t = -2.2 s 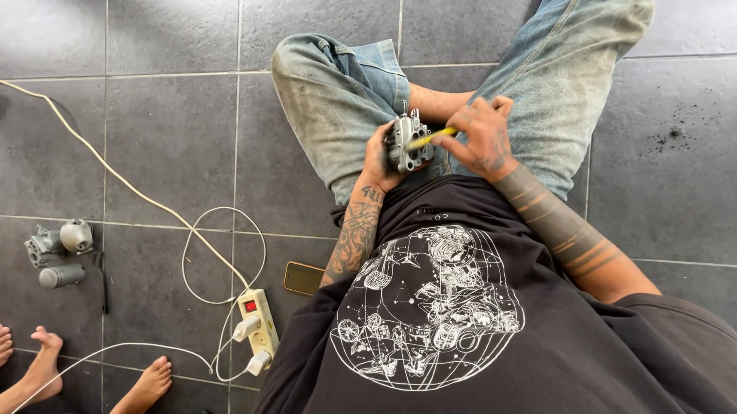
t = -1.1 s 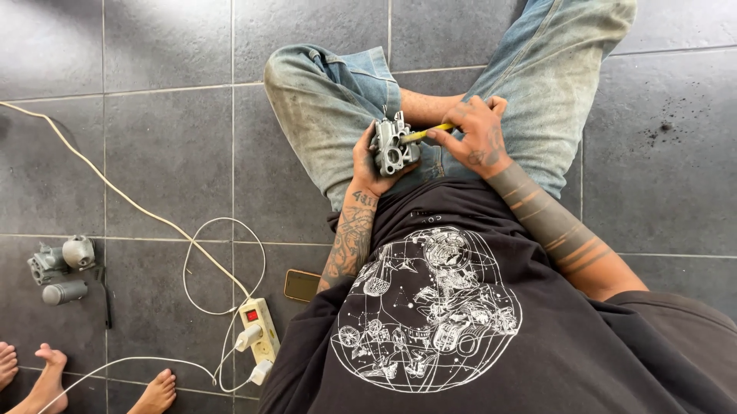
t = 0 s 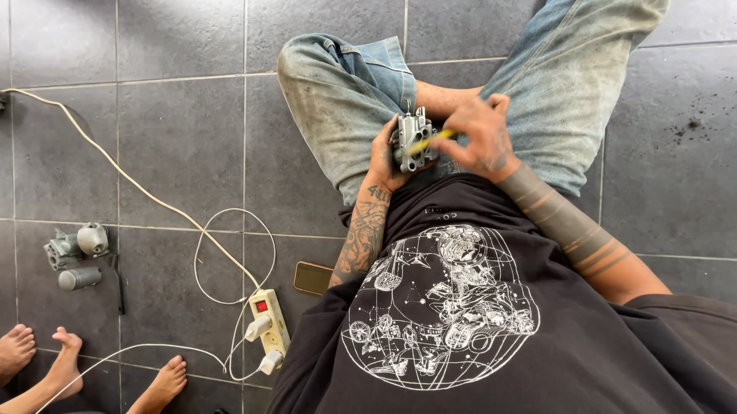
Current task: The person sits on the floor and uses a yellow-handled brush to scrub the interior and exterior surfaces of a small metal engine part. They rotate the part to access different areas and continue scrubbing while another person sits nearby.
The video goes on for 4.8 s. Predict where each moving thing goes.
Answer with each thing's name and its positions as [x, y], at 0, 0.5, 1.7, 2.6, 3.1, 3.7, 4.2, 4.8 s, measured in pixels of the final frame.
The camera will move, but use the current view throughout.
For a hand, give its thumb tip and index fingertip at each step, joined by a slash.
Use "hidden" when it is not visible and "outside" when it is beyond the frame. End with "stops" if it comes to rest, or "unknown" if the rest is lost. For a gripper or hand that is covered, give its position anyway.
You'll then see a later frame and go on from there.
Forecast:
small grey metal carburetor body: [413, 141] [413, 138] [415, 146] [423, 159] [423, 156] stops
yellow-handled brush: [432, 140] [434, 136] [444, 124] [445, 123] [457, 117] [457, 118] [461, 110] [466, 105]
left hand: [400, 114]/[424, 123] [396, 112]/[421, 121] [400, 119]/[423, 127] [418, 116]/[422, 138] [419, 112]/[421, 137] [412, 118]/[436, 130] [406, 119]/[440, 134] [406, 121]/[440, 135]
right hand: [427, 142]/[449, 135] [434, 137]/[454, 131] [446, 121]/[468, 120] [445, 124]/[463, 120] [455, 117]/[475, 114] [454, 116]/[480, 120] [459, 111]/[488, 115] [469, 100]/[488, 107]

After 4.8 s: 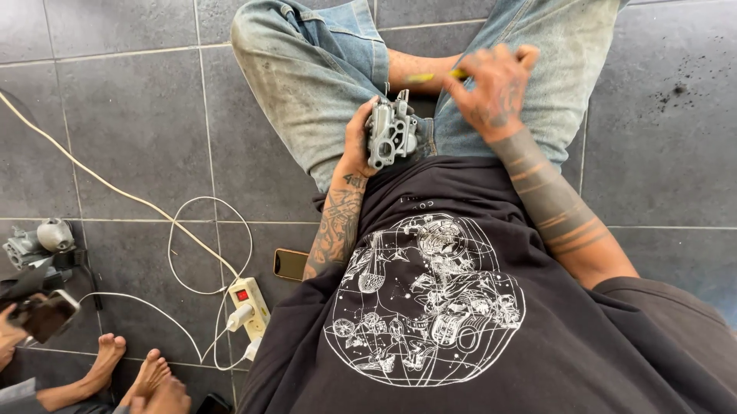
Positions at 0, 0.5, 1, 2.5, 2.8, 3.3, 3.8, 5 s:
small grey metal carburetor body: [391, 131] [408, 146] [389, 134] outside outside outside outside outside
yellow-handled brush: [439, 76] [470, 128] [439, 108] outside outside outside outside outside
left hand: [374, 97]/[412, 111] [433, 160]/[407, 115] [412, 145]/[386, 104] outside outside outside outside outside
right hand: [442, 71]/[462, 78] [463, 128]/[492, 122] [437, 109]/[465, 95] outside outside outside outside outside

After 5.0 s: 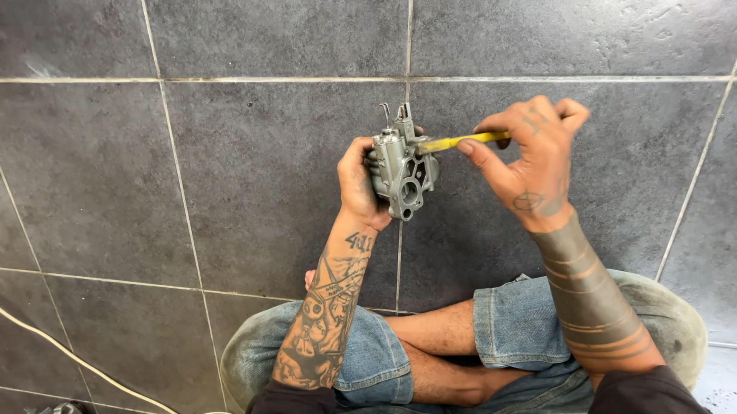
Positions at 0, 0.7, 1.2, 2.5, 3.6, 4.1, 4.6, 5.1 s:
small grey metal carburetor body: [402, 169] [411, 183] [414, 181] [397, 161] [393, 180] [390, 192] [382, 180] [377, 177]
yellow-handled brush: [461, 141] [450, 163] [472, 140] [426, 198] [479, 146] [479, 162] [496, 127] [432, 144]
left hand: [384, 136]/[422, 127] [395, 145]/[428, 142] [398, 142]/[420, 135] [371, 133]/[414, 127] [371, 139]/[436, 128] [368, 150]/[440, 125] [360, 140]/[421, 108] [342, 150]/[401, 92]
right hand: [454, 143]/[476, 135] [451, 166]/[472, 150] [472, 139]/[491, 137] [429, 200]/[441, 182] [482, 147]/[500, 136] [478, 162]/[498, 148] [500, 126]/[512, 127] [458, 159]/[440, 147]

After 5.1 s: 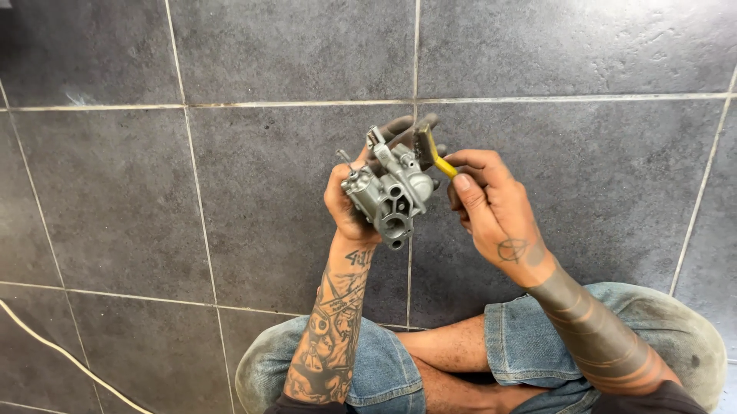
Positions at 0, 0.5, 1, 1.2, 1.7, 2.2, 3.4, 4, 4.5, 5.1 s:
small grey metal carburetor body: [389, 193] [416, 210] [415, 209] [416, 208] [414, 208] [411, 205] [418, 252] [384, 320] [369, 316] [370, 290]
yellow-handled brush: [441, 162] [471, 164] [463, 175] [465, 178] [466, 172] [486, 148] outside outside outside [383, 300]
left hand: [357, 169]/[411, 114] [393, 170]/[442, 141] [394, 154]/[439, 141] [398, 154]/[441, 141] [396, 158]/[438, 144] [400, 170]/[432, 148] [424, 261]/[421, 236] [394, 333]/[409, 312] [382, 329]/[353, 299] [377, 305]/[350, 270]
right hand: [466, 176]/[448, 165] [490, 166]/[479, 153] [490, 168]/[477, 165] [492, 171]/[483, 163] [491, 167]/[486, 160] [509, 143]/[509, 141] outside outside outside [402, 326]/[391, 303]

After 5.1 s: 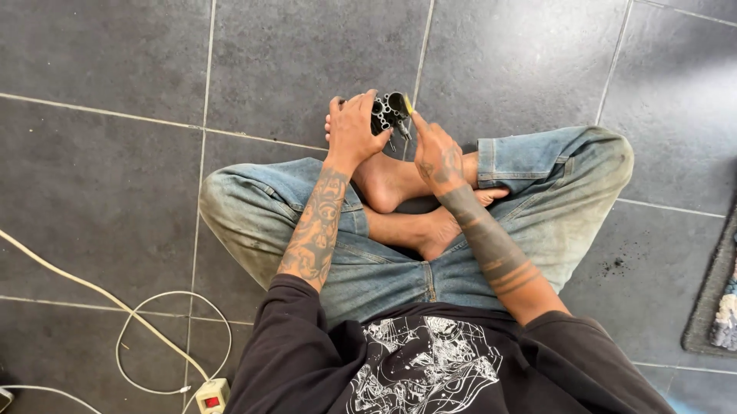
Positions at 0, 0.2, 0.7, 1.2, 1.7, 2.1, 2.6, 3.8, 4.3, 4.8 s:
yellow-handled brush: [408, 107] [402, 88] [391, 85] [388, 91] [413, 122] [395, 85] [422, 118] [456, 94] [449, 95] [441, 100]
left hand: [390, 133]/[375, 90] [391, 128]/[373, 86] [388, 127]/[372, 84] [390, 129]/[374, 86] [393, 132]/[380, 88] [392, 132]/[379, 88] [393, 132]/[380, 89] [402, 133]/[371, 74] [389, 121]/[379, 79] [385, 115]/[389, 93]
right hand: [420, 133]/[413, 113] [415, 109]/[411, 90] [401, 113]/[394, 90] [403, 116]/[394, 95] [429, 145]/[418, 128] [407, 110]/[398, 89] [437, 143]/[427, 125] [463, 114]/[460, 91] [455, 112]/[452, 90] [453, 119]/[448, 97]

